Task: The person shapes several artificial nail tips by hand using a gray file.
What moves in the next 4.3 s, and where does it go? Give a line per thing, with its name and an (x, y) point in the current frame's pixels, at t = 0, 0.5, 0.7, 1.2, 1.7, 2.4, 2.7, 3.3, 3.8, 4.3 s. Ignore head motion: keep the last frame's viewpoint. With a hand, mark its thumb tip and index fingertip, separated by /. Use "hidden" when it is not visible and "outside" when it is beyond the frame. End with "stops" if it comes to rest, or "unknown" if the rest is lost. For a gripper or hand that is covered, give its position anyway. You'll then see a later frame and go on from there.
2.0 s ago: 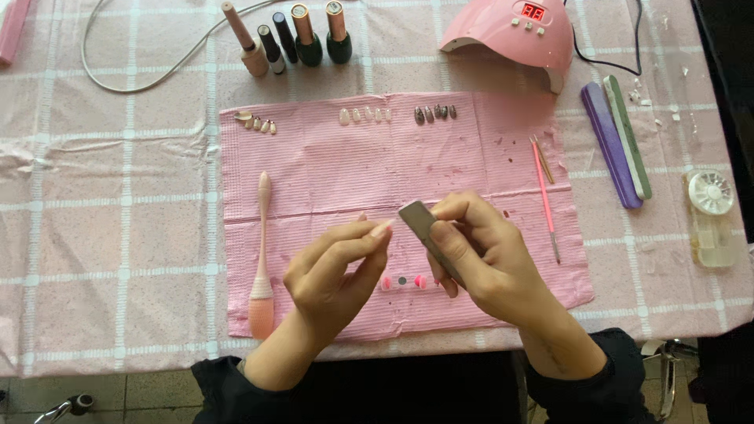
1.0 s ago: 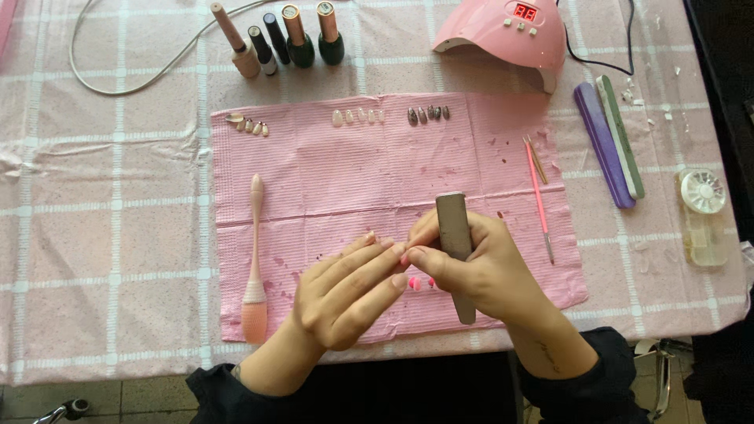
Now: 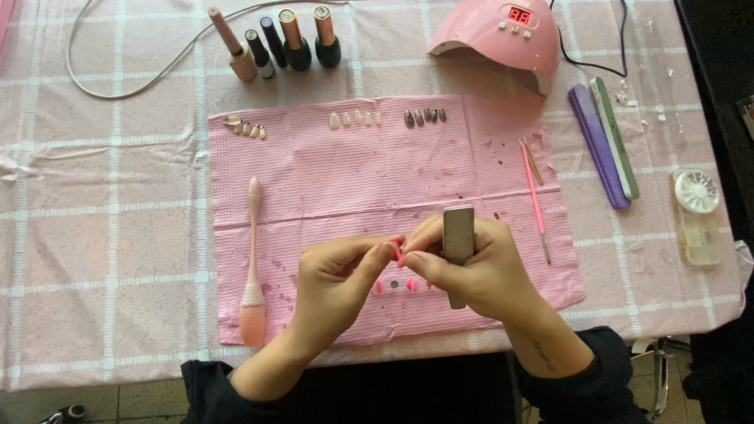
gray nail file: (458, 253) (461, 246) (458, 249) (470, 256) (468, 265) (477, 224) (464, 227) (480, 207) (498, 192) (489, 213)
pink nail stand with artificial nail tip: (398, 252) (396, 246) (401, 246) (392, 251) (402, 270) (397, 251) (400, 254) (399, 258) stops
left hand: (391, 246)/(402, 246) (387, 235)/(403, 232) (392, 237)/(410, 231) (387, 242)/(407, 244) (397, 257)/(417, 264) (391, 254)/(409, 238) (395, 258)/(415, 240) (399, 265)/(414, 251) (399, 265)/(415, 255) (405, 279)/(412, 238)
right hand: (406, 259)/(407, 254) (399, 268)/(402, 245) (401, 256)/(402, 241) (418, 264)/(412, 235) (405, 272)/(406, 262) (447, 225)/(443, 219) (427, 255)/(408, 267) (447, 239)/(422, 253) (462, 227)/(439, 247) (463, 229)/(476, 206)

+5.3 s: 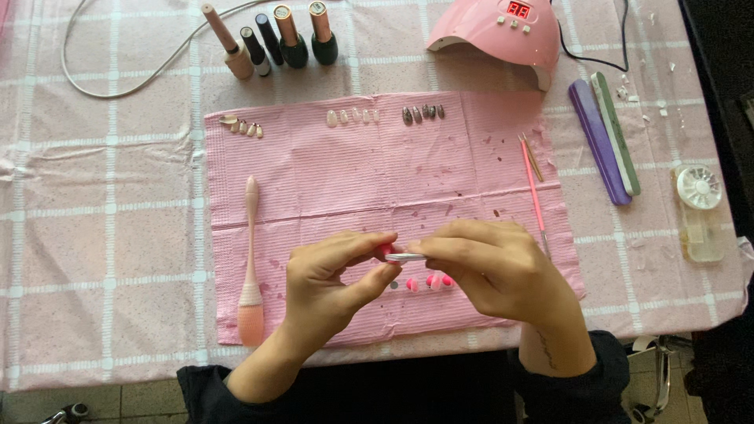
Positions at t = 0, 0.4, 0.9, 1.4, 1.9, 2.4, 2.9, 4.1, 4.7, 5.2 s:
gray nail file: (454, 252) (455, 256) (459, 252) (459, 246) (452, 254) (472, 270) (487, 218) (445, 225) (444, 230) (460, 223)
pink nail stand with artificial nail tip: (388, 251) (395, 264) (395, 272) (394, 267) (392, 262) (396, 265) (404, 257) (389, 236) (380, 233) (365, 221)
left hand: (398, 264)/(392, 236) (412, 279)/(403, 249) (409, 280)/(395, 255) (409, 278)/(399, 249) (404, 273)/(397, 244) (398, 286)/(400, 248) (405, 277)/(411, 240) (397, 244)/(396, 217) (383, 238)/(381, 209) (364, 230)/(371, 205)
right hand: (435, 260)/(417, 249) (432, 263)/(416, 257) (448, 249)/(431, 265) (448, 239)/(426, 253) (440, 251)/(422, 262) (418, 276)/(425, 254) (442, 234)/(445, 186) (424, 221)/(400, 218) (422, 224)/(398, 225) (435, 216)/(411, 217)

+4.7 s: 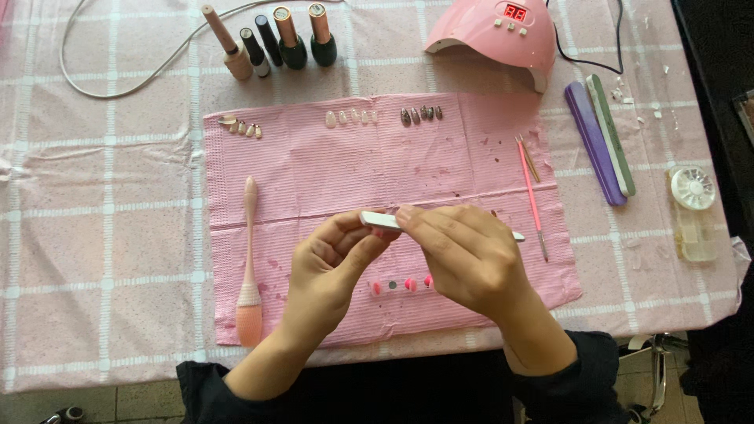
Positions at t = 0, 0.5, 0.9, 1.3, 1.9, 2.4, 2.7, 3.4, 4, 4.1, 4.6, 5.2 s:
gray nail file: (443, 228) (459, 221) (462, 222) (440, 228) (440, 225) (429, 232) (428, 234) (418, 239) (422, 238) (415, 241) (467, 234) (453, 231)
pink nail stand with artificial nail tip: (379, 232) (364, 220) (370, 226) (380, 230) (375, 225) (371, 221) (372, 228) (390, 241) (383, 235) (391, 245) stops
left hand: (382, 237)/(380, 208) (364, 229)/(370, 205) (372, 232)/(377, 208) (384, 236)/(384, 208) (381, 238)/(378, 204) (372, 231)/(375, 204) (377, 232)/(376, 207) (403, 246)/(400, 228) (392, 237)/(391, 219) (397, 253)/(395, 231) (395, 266)/(387, 225) (394, 260)/(390, 219)
right hand: (421, 222)/(398, 223) (434, 215)/(410, 216) (439, 216)/(414, 220) (418, 219)/(398, 215) (421, 212)/(411, 203) (428, 234)/(398, 200) (416, 238)/(399, 225) (410, 239)/(390, 229) (416, 237)/(395, 224) (408, 241)/(386, 226) (414, 253)/(408, 228) (478, 232)/(409, 200)

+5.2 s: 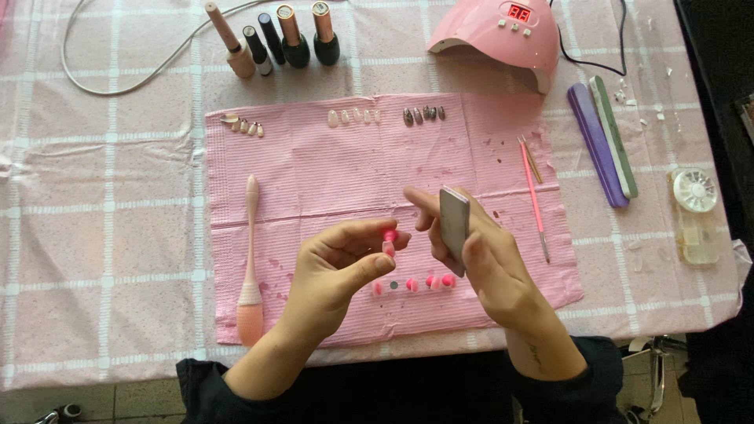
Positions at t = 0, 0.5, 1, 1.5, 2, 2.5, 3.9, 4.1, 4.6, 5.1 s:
gray nail file: (455, 232) (417, 241) (413, 238) (409, 238) (407, 239) (411, 240) (431, 227) (422, 237) stops
pink nail stand with artificial nail tip: (389, 243) (381, 235) (383, 229) (381, 228) (390, 233) (370, 221) (388, 237) stops
left hand: (395, 260)/(391, 220) (391, 244)/(387, 211) (390, 238)/(386, 210) (391, 235)/(387, 208) (398, 242)/(394, 214) (376, 229)/(371, 202) (393, 250)/(388, 224) (399, 252)/(397, 227) (393, 249)/(386, 227) (400, 255)/(395, 232)
right hand: (480, 233)/(411, 200) (406, 241)/(393, 219) (408, 233)/(393, 217) (402, 231)/(389, 220) (403, 234)/(391, 222) (407, 234)/(392, 220) (424, 221)/(413, 220) (417, 228)/(403, 224) (422, 227)/(414, 236) (416, 232)/(411, 240)

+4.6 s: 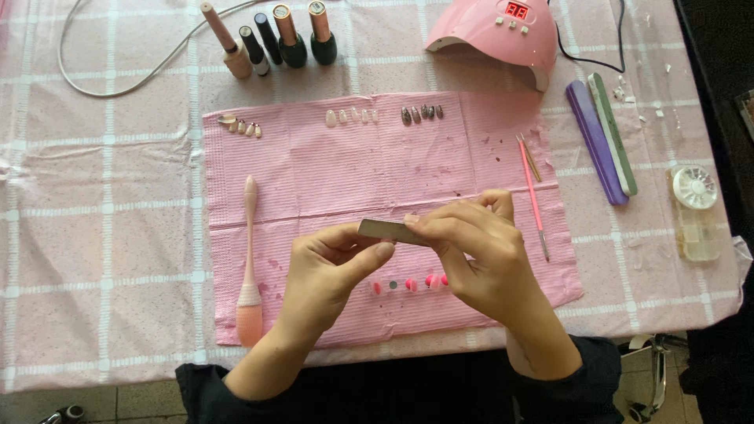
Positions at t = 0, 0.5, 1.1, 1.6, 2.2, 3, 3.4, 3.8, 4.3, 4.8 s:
gray nail file: (425, 237) (420, 240) (431, 238) (448, 226) (412, 244) (437, 220) (451, 230) (447, 232) (459, 219) (441, 236)
pink nail stand with artificial nail tip: (388, 241) (388, 242) (389, 242) (374, 228) (377, 232) (380, 237) (363, 230) (367, 234) (373, 239) (390, 251)
left hand: (392, 249)/(385, 227) (399, 254)/(394, 232) (395, 252)/(388, 230) (379, 238)/(374, 211) (407, 265)/(402, 242) (391, 256)/(378, 219) (372, 242)/(365, 214) (375, 245)/(366, 216) (388, 261)/(368, 220) (405, 260)/(384, 242)
right hand: (420, 226)/(412, 235) (415, 231)/(409, 240) (427, 227)/(419, 236) (445, 217)/(439, 228) (411, 237)/(402, 244) (429, 223)/(428, 214) (445, 235)/(411, 236) (444, 237)/(407, 240) (424, 246)/(441, 210) (402, 261)/(407, 248)

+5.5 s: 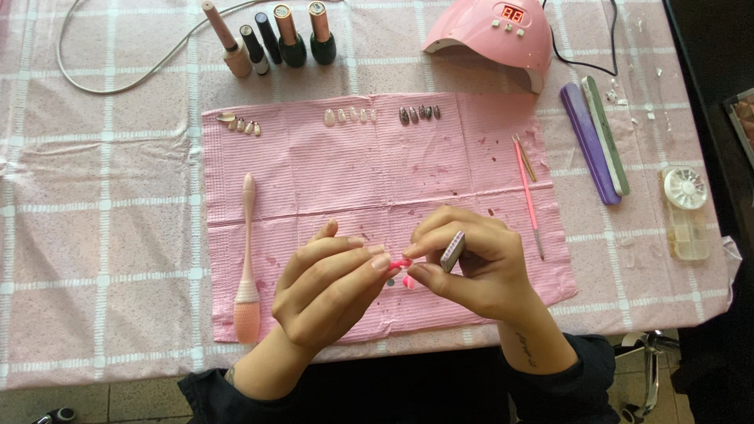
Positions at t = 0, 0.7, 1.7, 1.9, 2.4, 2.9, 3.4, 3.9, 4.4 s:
gray nail file: (452, 253) (446, 241) (457, 210) (458, 242) (443, 268) (430, 274) (414, 279) (411, 279) (518, 184)
pink nail stand with artificial nail tip: (399, 264) (399, 252) (373, 245) (383, 242) (397, 249) hidden hidden hidden (391, 281)
left hand: (392, 266)/(393, 261) (383, 271)/(396, 263) (373, 251)/(375, 232) (381, 245)/(384, 227) (394, 257)/(398, 235) (324, 208)/(330, 191) (328, 209)/(332, 188) (330, 210)/(332, 189) (260, 251)/(239, 231)
right hand: (405, 268)/(407, 257) (404, 253)/(416, 251) (430, 217)/(437, 191) (409, 252)/(418, 217) (397, 267)/(403, 237) (407, 286)/(393, 272) (403, 290)/(391, 278) (399, 294)/(392, 275) (459, 188)/(481, 177)

